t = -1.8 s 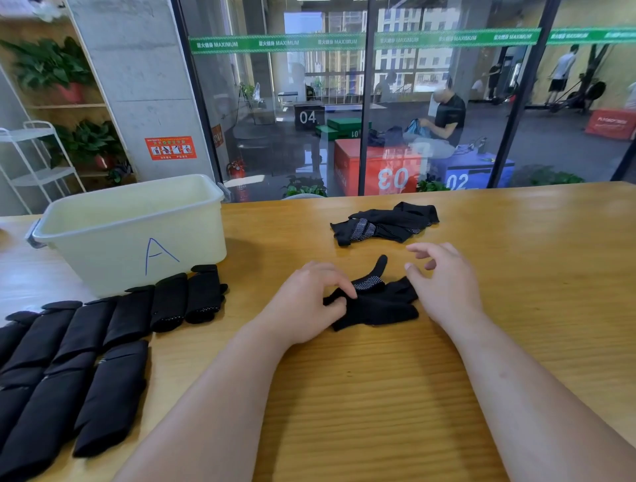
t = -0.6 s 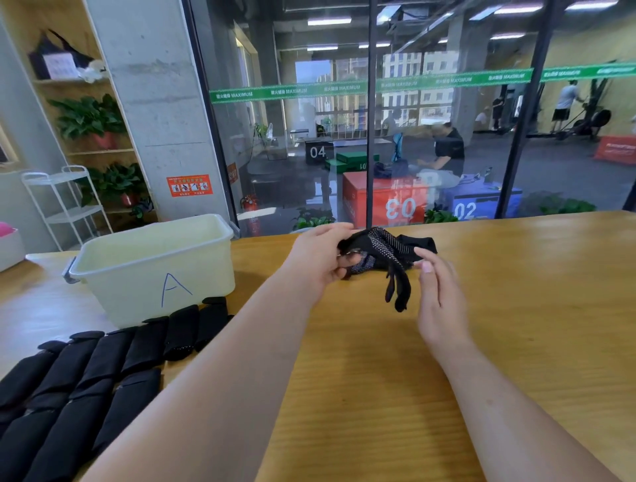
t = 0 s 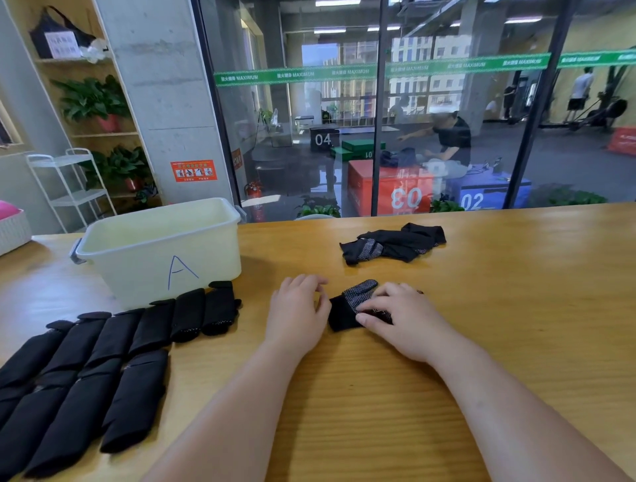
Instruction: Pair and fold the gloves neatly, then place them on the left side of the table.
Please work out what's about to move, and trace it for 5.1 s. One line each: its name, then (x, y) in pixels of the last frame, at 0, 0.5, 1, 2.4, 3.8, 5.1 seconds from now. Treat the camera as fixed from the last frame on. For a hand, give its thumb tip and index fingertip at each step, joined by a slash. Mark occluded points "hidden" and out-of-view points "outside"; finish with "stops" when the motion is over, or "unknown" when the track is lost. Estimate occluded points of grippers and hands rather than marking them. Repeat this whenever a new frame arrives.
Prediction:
black glove with white grip dots: (358, 301) (382, 297) (388, 288) (389, 321) (389, 321) (388, 315)
black glove with white grip dots: (366, 248) (366, 248) (366, 248) (332, 305) (330, 292) (334, 274)
left hand: (324, 293)/(327, 282) (340, 303)/(341, 288) (364, 275)/(354, 248) (306, 298)/(298, 275) (329, 321)/(339, 316) (355, 294)/(346, 281)
right hand: (358, 315)/(356, 310) (379, 308)/(381, 294) (385, 292)/(382, 283) (404, 321)/(386, 320) (399, 322)/(385, 323) (392, 302)/(386, 289)

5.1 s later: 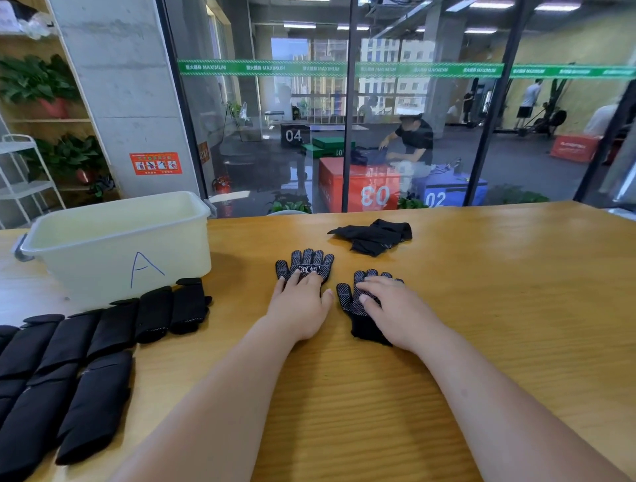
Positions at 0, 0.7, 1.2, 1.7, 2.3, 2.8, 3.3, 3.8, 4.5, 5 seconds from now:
black glove with white grip dots: (360, 306) (371, 309) (371, 309) (371, 309) (360, 311) (362, 302) (361, 306) (347, 335) (333, 352) (347, 363)
black glove with white grip dots: (362, 235) (362, 235) (351, 248) (342, 248) (327, 283) (310, 229) (305, 325) (298, 330) (296, 346) (281, 355)
left hand: (328, 287)/(319, 275) (344, 286)/(327, 266) (341, 286)/(326, 269) (340, 286)/(324, 267) (303, 272)/(297, 245) (296, 235)/(311, 205) (305, 347)/(309, 319) (305, 335)/(288, 301) (306, 342)/(295, 309) (288, 364)/(291, 361)
right hand: (363, 294)/(358, 282) (361, 257)/(371, 249) (368, 254)/(366, 253) (345, 257)/(353, 245) (356, 306)/(342, 296) (373, 303)/(357, 296) (360, 319)/(351, 311) (342, 328)/(347, 295) (325, 343)/(337, 308) (357, 347)/(347, 347)

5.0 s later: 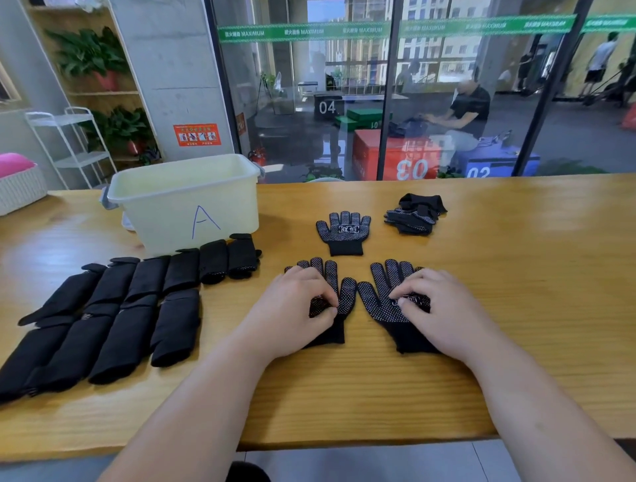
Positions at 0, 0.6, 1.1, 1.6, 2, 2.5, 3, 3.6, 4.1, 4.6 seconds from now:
black glove with white grip dots: (394, 304) (382, 294) (401, 298) (401, 298) (391, 305) (356, 301) (347, 303) (346, 311) (347, 310) hidden
black glove with white grip dots: (328, 300) (322, 294) (361, 288) (429, 279) (430, 270) (400, 272) (376, 279) (375, 288) stops
left hand: (335, 307)/(337, 305) (329, 301)/(325, 300) (350, 275)/(352, 278) (375, 310)/(366, 271) (377, 321)/(360, 292) (365, 328)/(349, 292) (366, 329)/(343, 270) (370, 330)/(341, 260) (370, 336)/(337, 257) (372, 332)/(342, 263)
right hand: (400, 299)/(390, 298) (392, 297)/(381, 289) (361, 303)/(369, 298) (481, 252)/(482, 246) (483, 239)/(483, 231) (414, 214)/(405, 206) (383, 308)/(373, 300) (388, 320)/(380, 311) (381, 323)/(378, 313) (375, 320)/(373, 326)

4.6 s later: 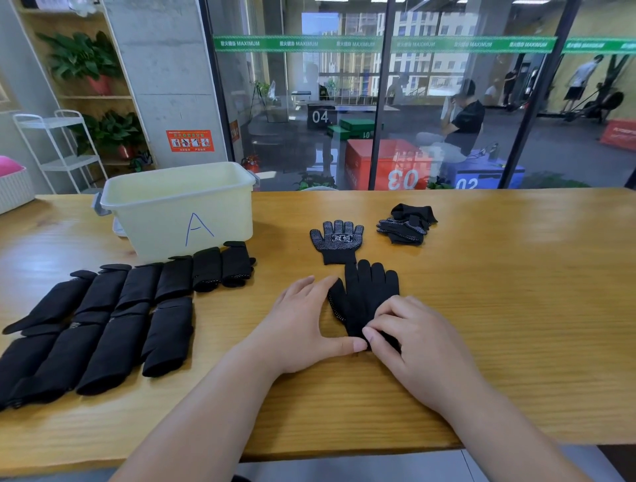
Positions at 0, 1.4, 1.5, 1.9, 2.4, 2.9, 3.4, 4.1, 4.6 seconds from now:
black glove with white grip dots: (366, 298) (357, 318) (355, 324) (353, 326) (362, 318) (361, 314) (359, 309) (357, 303) (358, 300)
left hand: (366, 340)/(336, 272) (325, 283)/(313, 272) (323, 281)/(313, 271) (324, 297)/(322, 278) (345, 322)/(341, 288) (356, 341)/(349, 312) (355, 347)/(348, 325) (355, 344)/(348, 331) (343, 327)/(345, 319)
right hand: (369, 329)/(367, 335) (324, 282)/(344, 259) (320, 289)/(340, 263) (346, 315)/(353, 282) (366, 323)/(370, 287) (370, 321)/(371, 289) (369, 335)/(368, 326) (367, 349)/(372, 343) (368, 342)/(371, 319)

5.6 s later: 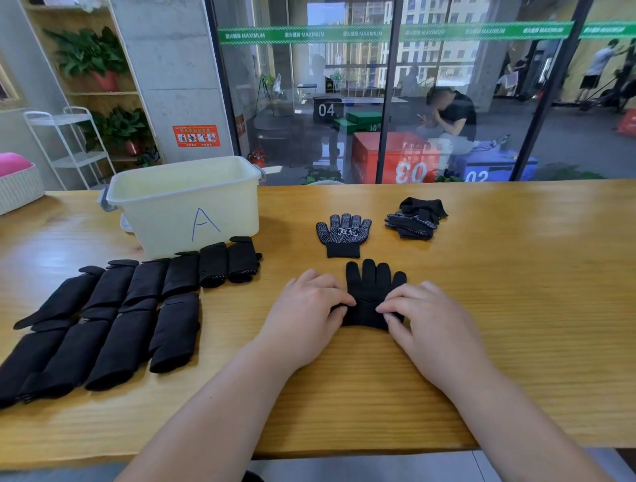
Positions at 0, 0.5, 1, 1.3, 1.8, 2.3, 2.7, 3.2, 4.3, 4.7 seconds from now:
black glove with white grip dots: hidden hidden (367, 298) (368, 303) (366, 303) (370, 302) (366, 304) (376, 310) (349, 319) (311, 315)
black glove with white grip dots: (370, 297) (369, 292) (367, 295) (368, 300) (366, 299) (370, 301) (366, 304) (376, 310) (349, 319) (311, 315)
left hand: (344, 304)/(354, 300) (360, 317)/(357, 292) (347, 302)/(351, 291) (350, 298)/(352, 274) (352, 303)/(350, 295) (349, 292)/(349, 278) (339, 290)/(340, 284) (376, 331)/(374, 284) (331, 330)/(324, 288) (262, 330)/(251, 286)
right hand: (388, 316)/(379, 313) (382, 309)/(378, 300) (390, 306)/(383, 294) (391, 295)/(392, 282) (393, 309)/(377, 298) (394, 296)/(391, 276) (397, 295)/(391, 282) (376, 313)/(375, 278) (371, 319)/(358, 302) (323, 319)/(310, 291)

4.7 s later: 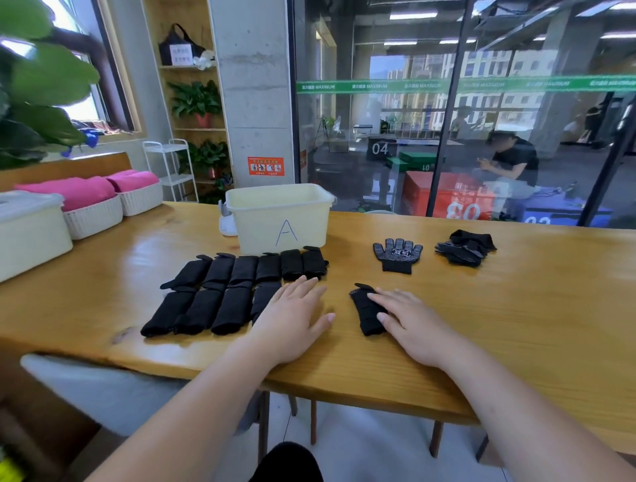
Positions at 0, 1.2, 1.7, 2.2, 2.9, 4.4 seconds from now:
black glove with white grip dots: (369, 310) (292, 300) stops
black glove with white grip dots: (369, 310) (292, 300) stops
black glove with white grip dots: (459, 253) (459, 253) (459, 253) (459, 253) (459, 253) (460, 270)
left hand: (333, 311)/(325, 280) (282, 306)/(267, 280) (328, 298)/(315, 268) (418, 297)/(402, 274) (425, 281)/(412, 264) (410, 273)/(397, 258)
right hand: (379, 312)/(370, 291) (300, 299)/(299, 280) (344, 298)/(347, 272) (425, 297)/(430, 275) (434, 271)/(444, 259) (456, 274)/(469, 260)

